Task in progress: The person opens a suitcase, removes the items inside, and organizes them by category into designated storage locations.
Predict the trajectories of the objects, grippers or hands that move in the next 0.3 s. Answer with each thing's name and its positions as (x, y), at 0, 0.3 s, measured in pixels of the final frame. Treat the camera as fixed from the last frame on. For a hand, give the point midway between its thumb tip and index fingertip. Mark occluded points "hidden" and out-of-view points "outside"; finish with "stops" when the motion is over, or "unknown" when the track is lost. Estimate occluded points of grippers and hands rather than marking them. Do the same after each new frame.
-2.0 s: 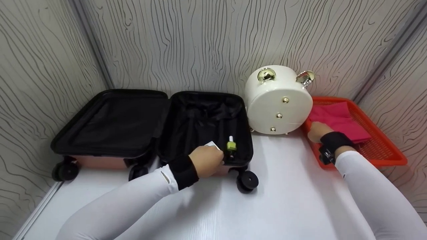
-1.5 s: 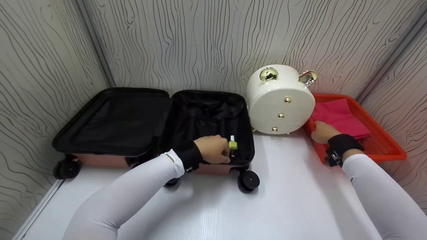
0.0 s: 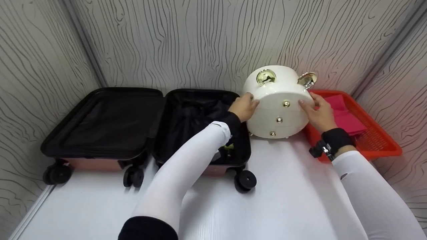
round cream organizer with gold ears: (278, 102) (281, 110)
left hand: (261, 106) (263, 115)
right hand: (310, 102) (315, 111)

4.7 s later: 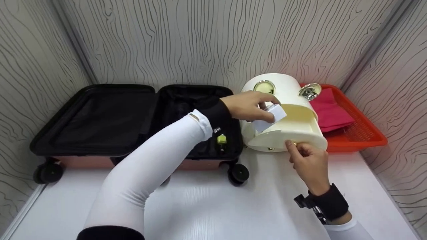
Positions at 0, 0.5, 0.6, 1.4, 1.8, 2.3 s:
cream top drawer with arched front: (287, 135) (287, 135) (287, 135) (287, 135) (287, 133) (284, 118)
small white box: (271, 117) (286, 119) (286, 120) (287, 124) (282, 122) hidden
left hand: (280, 120) (289, 124) (289, 126) (282, 130) (276, 126) (233, 153)
right hand: (293, 155) (294, 156) (294, 156) (293, 156) (293, 151) (289, 132)

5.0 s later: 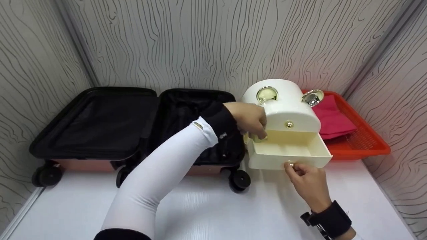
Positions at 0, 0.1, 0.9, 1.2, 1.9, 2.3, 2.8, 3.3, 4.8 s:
cream rectangular middle drawer: (289, 153) (289, 154) (290, 155) (290, 155) (289, 152) (284, 143) (281, 138) stops
cream bottom drawer with curved base: (272, 153) (272, 153) (272, 153) (272, 153) (272, 153) (272, 153) (272, 153) (272, 153) (278, 162)
yellow-green dropper bottle: (260, 138) (268, 143) hidden hidden (267, 150) hidden hidden hidden hidden
left hand: (264, 144) (271, 149) (275, 155) (276, 155) (260, 140) (228, 145) (225, 155) (226, 159) (232, 147)
right hand: (291, 175) (292, 175) (292, 178) (293, 178) (292, 174) (287, 161) (282, 149) (278, 152) (280, 184)

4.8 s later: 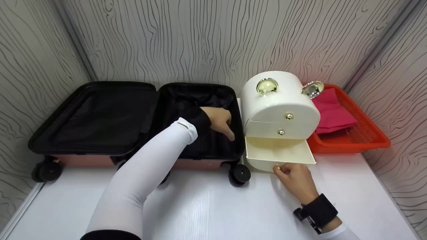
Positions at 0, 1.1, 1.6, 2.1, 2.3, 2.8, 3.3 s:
cream bottom drawer with curved base: (279, 156) (282, 158) (282, 158) (281, 156) (281, 152) (276, 145) (272, 142)
left hand: (233, 142) (272, 163) (268, 161) unknown
right hand: (281, 177) (281, 181) (280, 181) (282, 177) (281, 172) (277, 160) (276, 152)

